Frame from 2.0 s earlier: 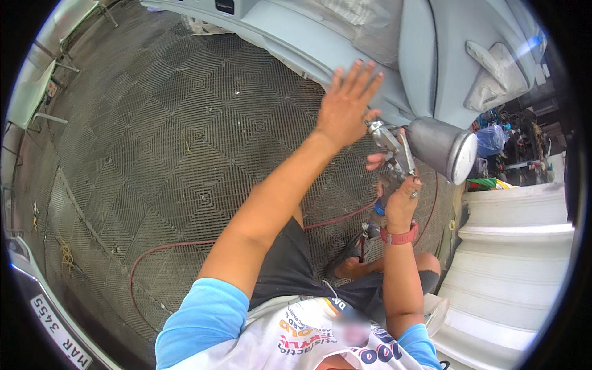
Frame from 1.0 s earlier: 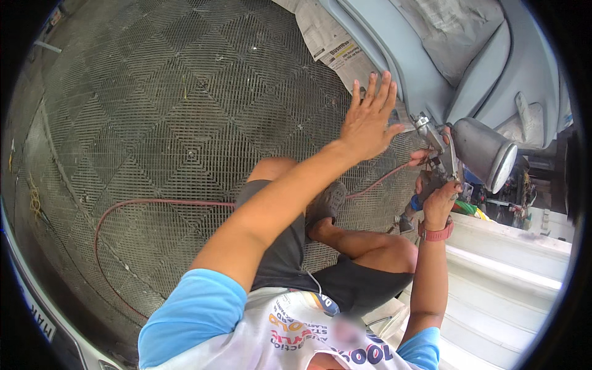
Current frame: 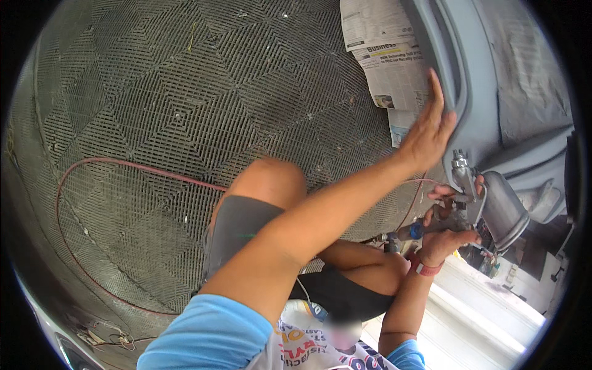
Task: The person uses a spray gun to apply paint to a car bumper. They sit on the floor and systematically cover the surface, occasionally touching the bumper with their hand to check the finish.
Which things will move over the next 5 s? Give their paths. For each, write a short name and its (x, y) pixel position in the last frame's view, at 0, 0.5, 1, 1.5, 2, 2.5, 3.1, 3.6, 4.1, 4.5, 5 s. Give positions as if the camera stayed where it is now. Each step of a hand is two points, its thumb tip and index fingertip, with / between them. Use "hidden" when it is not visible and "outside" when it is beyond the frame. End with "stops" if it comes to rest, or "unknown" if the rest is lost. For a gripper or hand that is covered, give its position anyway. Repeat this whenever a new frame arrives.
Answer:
silver paint spray gun with cup: (474, 205) (475, 214) (469, 229) (463, 228) (458, 254) (447, 235) (431, 245) (434, 258) (434, 261) (433, 263) (447, 276)
left hand: (456, 110)/(432, 68) (400, 4)/(432, 22) (416, 10)/outside (397, 10)/(418, 18) (423, 100)/(437, 104) (419, 110)/(432, 134) (417, 158)/(440, 128) (431, 166)/(452, 134) (432, 175)/(458, 164) (499, 126)/(526, 117) unknown
right hand: (481, 246)/(473, 178) (483, 254)/(476, 187) (473, 272)/(469, 209) (469, 274)/(456, 202) (461, 299)/(454, 221) (453, 266)/(439, 207) (436, 259)/(431, 221) (433, 274)/(436, 234) (432, 275)/(438, 242) (430, 278)/(436, 244) (444, 292)/(454, 254)

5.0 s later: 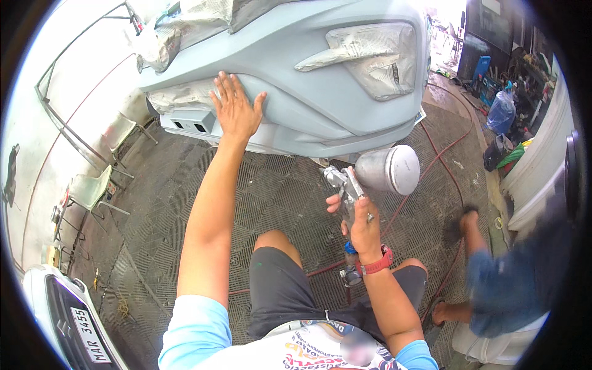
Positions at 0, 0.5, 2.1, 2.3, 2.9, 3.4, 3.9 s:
silver paint spray gun with cup: (361, 183) (351, 171) (361, 204) (353, 208) (362, 213) stops
left hand: (266, 95)/(233, 75) (283, 102)/(274, 70) (338, 246)/(348, 246) (338, 252)/(347, 253) (353, 255)/(359, 256) stops
right hand: (362, 193)/(347, 170) (358, 183)/(328, 179) (358, 213)/(353, 194) (349, 216)/(343, 200) (362, 216)/(348, 220) stops

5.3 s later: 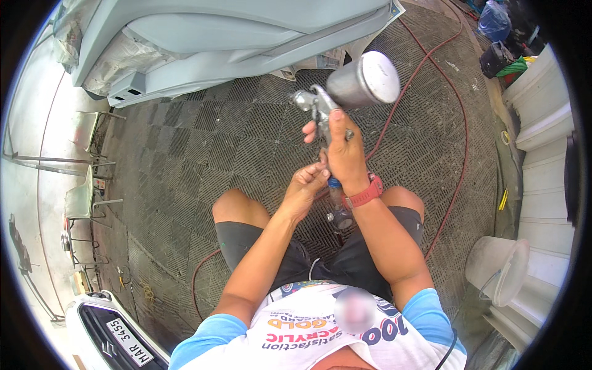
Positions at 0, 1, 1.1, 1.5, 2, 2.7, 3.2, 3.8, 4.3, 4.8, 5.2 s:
silver paint spray gun with cup: (335, 105) (394, 64) (418, 60) (401, 62) (359, 84) (396, 88) (429, 57) (437, 38) (432, 35) (335, 71) (331, 69)
left hand: (326, 171)/(333, 166) (342, 193)/(341, 171) (344, 204)/(345, 183) (322, 199)/(323, 176) (249, 203)/(243, 192) (246, 208)/(239, 196) (241, 214)/(233, 204) (239, 216)/(231, 207) (242, 215)/(233, 206) (252, 206)/(243, 196) (255, 200)/(246, 190)
right hand: (335, 108)/(314, 103) (399, 56)/(381, 64) (422, 54)/(403, 62) (400, 64)/(386, 66) (364, 83)/(343, 89) (407, 90)/(378, 91) (435, 52)/(411, 64) (439, 29)/(423, 40) (429, 28)/(415, 40) (331, 74)/(323, 85) (329, 72)/(319, 84)

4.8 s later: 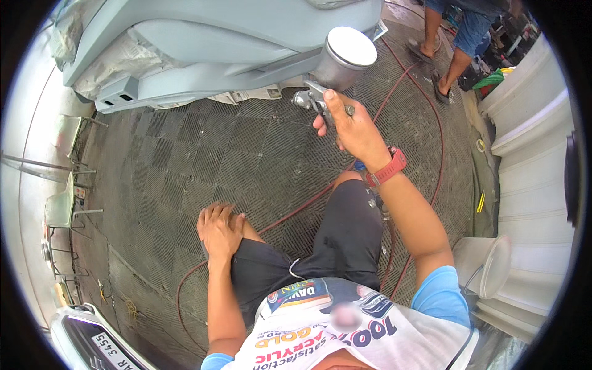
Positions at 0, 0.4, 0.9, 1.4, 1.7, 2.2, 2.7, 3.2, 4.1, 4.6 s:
silver paint spray gun with cup: (326, 89) (323, 87) (259, 92) (311, 77) (263, 75) (352, 73) (235, 54) (274, 31) (172, 16) (292, 30)
left hand: (240, 217)/(231, 207) (243, 211)/(234, 201) (243, 206)/(235, 197) stops
right hand: (324, 92)/(313, 101) (322, 90)/(310, 100) (254, 91)/(254, 109) (309, 79)/(301, 94) (266, 62)/(255, 91) (356, 60)/(341, 77) (223, 35)/(230, 69) (274, 4)/(264, 41) outside/(166, 20) (292, 3)/(276, 38)

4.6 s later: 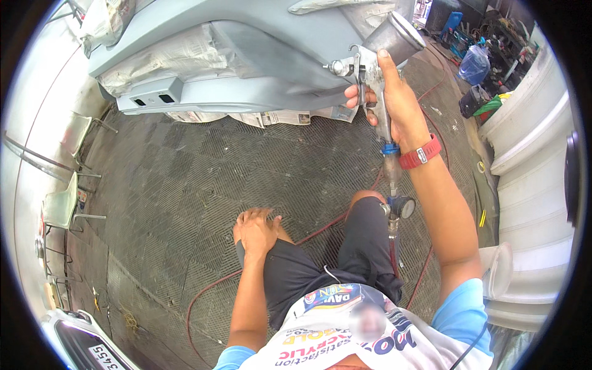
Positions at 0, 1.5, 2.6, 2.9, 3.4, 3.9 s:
silver paint spray gun with cup: (374, 68) (365, 100) (304, 53) (280, 47) (273, 27) (287, 23)
right hand: (383, 49)/(355, 71) (372, 96)/(348, 110) (303, 49)/(292, 67) (272, 33)/(271, 61) (261, 5)/(265, 35) outside/(277, 30)

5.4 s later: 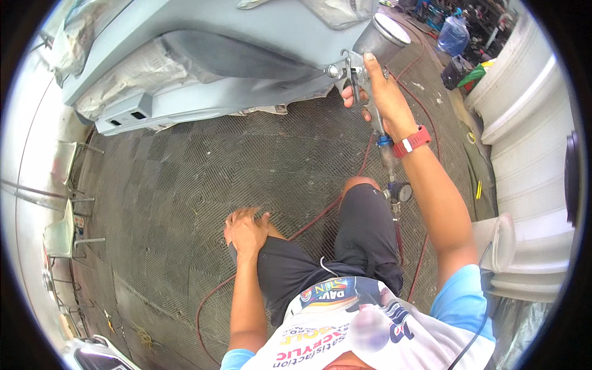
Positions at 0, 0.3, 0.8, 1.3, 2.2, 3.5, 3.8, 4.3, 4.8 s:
silver paint spray gun with cup: (362, 67) (397, 84) (381, 98) (418, 74) (406, 86) (383, 69) (361, 74) (389, 65) (416, 67)
left hand: (266, 216)/(256, 209) (267, 218)/(256, 210) (274, 224)/(264, 214) (301, 223)/(285, 209) (343, 202)/(325, 196) (344, 209)/(339, 198) (365, 204)/(357, 192) (362, 203)/(357, 190) (357, 199)/(352, 189)
right hand: (366, 52)/(350, 76) (401, 78)/(382, 85) (390, 98)/(365, 111) (422, 75)/(405, 76) (414, 86)/(399, 81) (388, 68)/(374, 83) (364, 76)/(353, 97) (394, 61)/(377, 77) (421, 63)/(405, 68)

